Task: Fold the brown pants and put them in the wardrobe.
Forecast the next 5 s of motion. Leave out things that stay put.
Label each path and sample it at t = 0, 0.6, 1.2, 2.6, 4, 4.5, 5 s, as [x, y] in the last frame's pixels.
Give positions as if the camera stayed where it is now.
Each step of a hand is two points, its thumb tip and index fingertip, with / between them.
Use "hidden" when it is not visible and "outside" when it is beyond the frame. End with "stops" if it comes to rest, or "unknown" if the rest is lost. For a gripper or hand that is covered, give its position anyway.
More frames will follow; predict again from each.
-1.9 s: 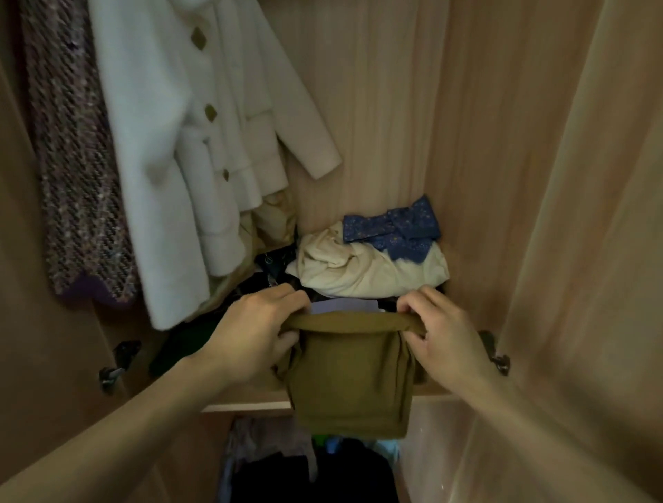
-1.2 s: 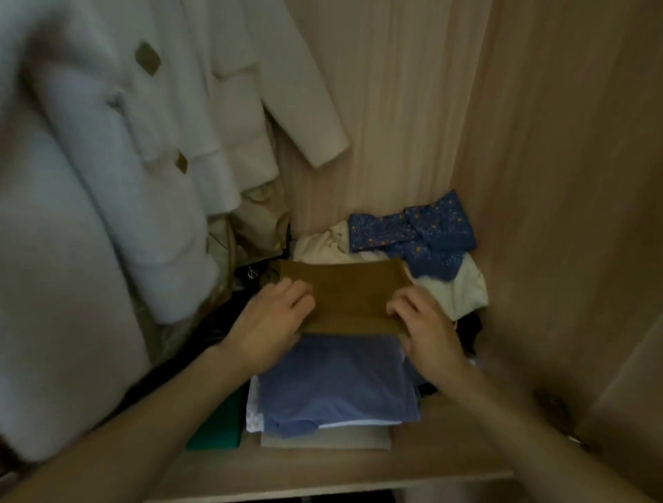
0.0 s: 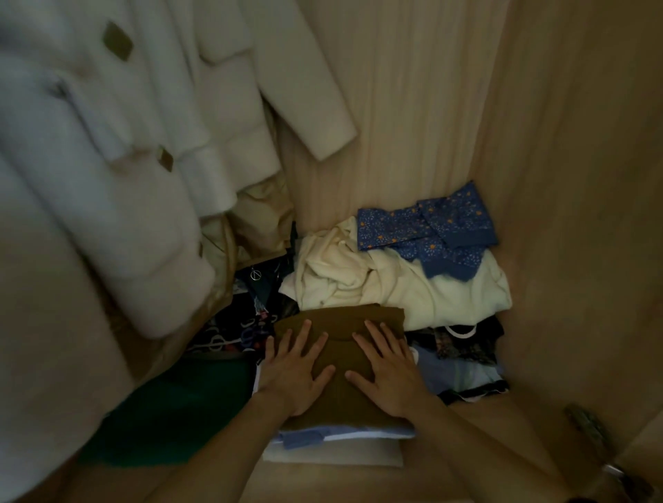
left hand: [335, 363]/[324, 330] [360, 377]/[344, 334] [395, 442]/[383, 394] unknown
right hand: [348, 370]/[355, 331] [401, 360]/[400, 320] [528, 500]/[529, 398] unknown

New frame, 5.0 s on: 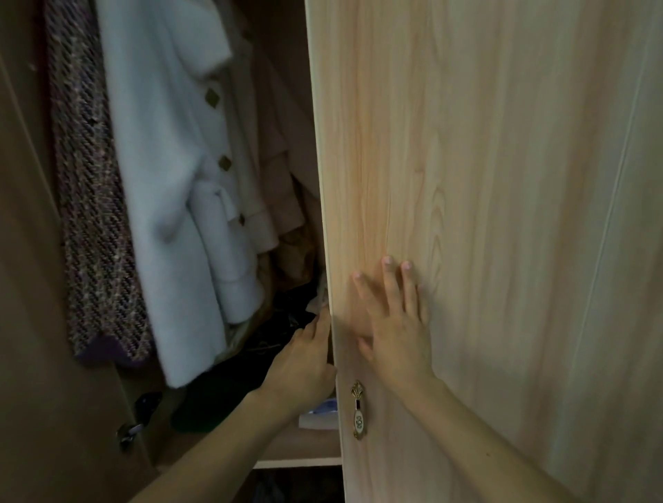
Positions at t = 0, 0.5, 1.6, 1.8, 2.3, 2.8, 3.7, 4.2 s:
wooden wardrobe door with handle on its left edge: [466, 249] [451, 253] [473, 206] stops
wooden wardrobe door with handle on its right edge: [39, 311] [39, 311] [39, 311] [39, 311] outside outside [96, 216] [160, 213]
left hand: [341, 358]/[333, 295] [305, 376]/[308, 329] outside outside unknown
right hand: [359, 341]/[366, 272] [349, 339]/[368, 274] outside outside outside outside outside/[149, 458] [273, 442]/[277, 359]

